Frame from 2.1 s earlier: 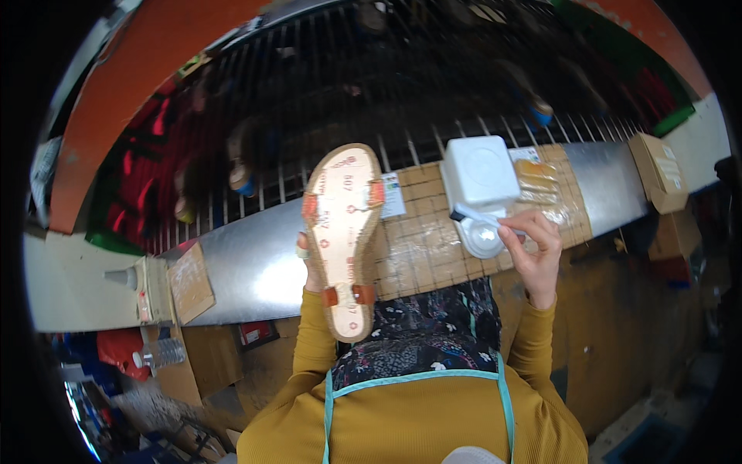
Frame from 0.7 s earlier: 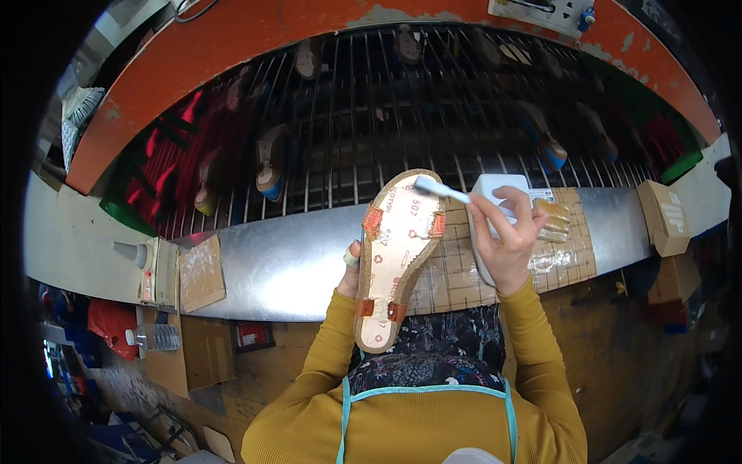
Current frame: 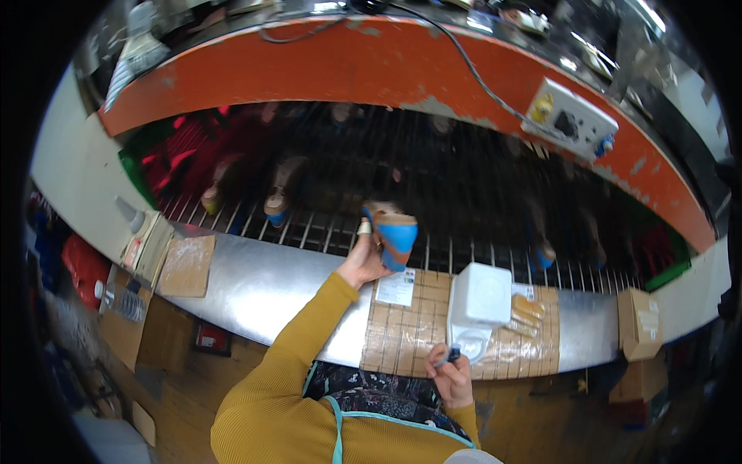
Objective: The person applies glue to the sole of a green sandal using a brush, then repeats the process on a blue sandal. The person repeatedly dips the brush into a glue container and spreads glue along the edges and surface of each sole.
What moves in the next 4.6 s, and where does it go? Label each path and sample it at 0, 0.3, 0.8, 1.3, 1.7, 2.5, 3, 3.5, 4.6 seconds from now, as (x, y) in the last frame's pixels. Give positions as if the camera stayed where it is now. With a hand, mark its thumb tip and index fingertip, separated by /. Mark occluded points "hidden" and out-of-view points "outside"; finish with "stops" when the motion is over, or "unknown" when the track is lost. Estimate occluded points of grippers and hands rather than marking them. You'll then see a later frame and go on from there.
light blue glue toothbrush: (448, 356) (475, 341) (545, 301) hidden hidden hidden (532, 330) (421, 351) (483, 350)
cork-soled sandal on blue last: (392, 234) (403, 201) (371, 209) stops
cork-soled sandal on blue last: (540, 238) (540, 238) (540, 238) (540, 238) (546, 237) (560, 234) (397, 333) (336, 342) (249, 291)
left hand: (362, 215)/(395, 227) (379, 199)/(403, 200) (349, 253)/(378, 246) (320, 322)/(359, 306) (321, 317)/(356, 304) (332, 331)/(375, 315) (395, 374)/(421, 332) (326, 372)/(364, 327) (274, 319)/(246, 281)
right hand: (445, 363)/(433, 359) (460, 342)/(455, 336) (510, 321)/(496, 319) (558, 246)/(570, 246) (542, 238)/(554, 229) (602, 270)/(611, 260) (457, 383)/(492, 337) (376, 395)/(413, 369) (493, 361)/(495, 360)

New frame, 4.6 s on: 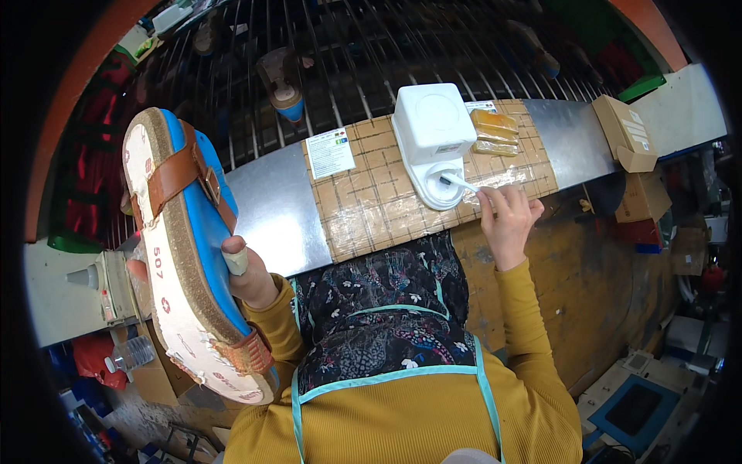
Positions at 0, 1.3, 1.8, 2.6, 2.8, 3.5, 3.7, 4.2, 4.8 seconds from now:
light blue glue toothbrush: (466, 184) (329, 157) (335, 111) (354, 134) (357, 141) (357, 148) (363, 200) (337, 165) (348, 190)
cork-soled sandal on blue last: (195, 253) (320, 211) (305, 219) (308, 221) (312, 223) (305, 213) (299, 218) (303, 219) (298, 213)
left hand: (221, 265)/(181, 245) (308, 205)/(272, 181) (316, 202)/(294, 196) (323, 205)/(300, 193) (327, 208)/(303, 196) (314, 199)/(288, 190) (308, 205)/(279, 194) (310, 207)/(288, 199) (299, 197)/(279, 189)
right hand: (482, 193)/(484, 192) (357, 173)/(360, 155) (359, 123)/(365, 103) (378, 138)/(380, 117) (380, 145)/(383, 124) (386, 159)/(388, 144) (382, 201)/(380, 188) (369, 177)/(370, 160) (371, 197)/(373, 179)

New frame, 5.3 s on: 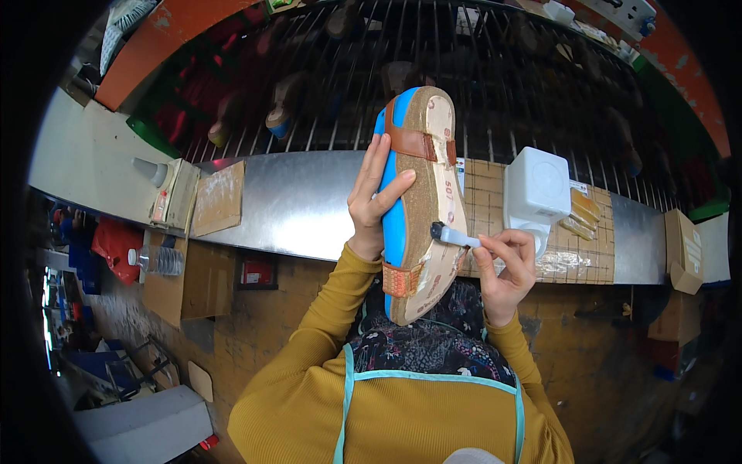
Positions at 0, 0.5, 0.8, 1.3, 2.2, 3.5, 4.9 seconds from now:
light blue glue toothbrush: (461, 239) (460, 256) (463, 252) (468, 211) (464, 242) (474, 262) (469, 254)
left hand: (423, 197)/(413, 173) (422, 189)/(410, 163) (423, 187)/(410, 160) (420, 193)/(410, 165) (419, 201)/(404, 168) (421, 200)/(409, 164) (429, 186)/(404, 148)
right hand: (470, 250)/(479, 237) (473, 259)/(484, 248) (474, 259)/(485, 246) (483, 235)/(483, 226) (477, 258)/(478, 250) (483, 270)/(484, 260) (483, 271)/(499, 257)

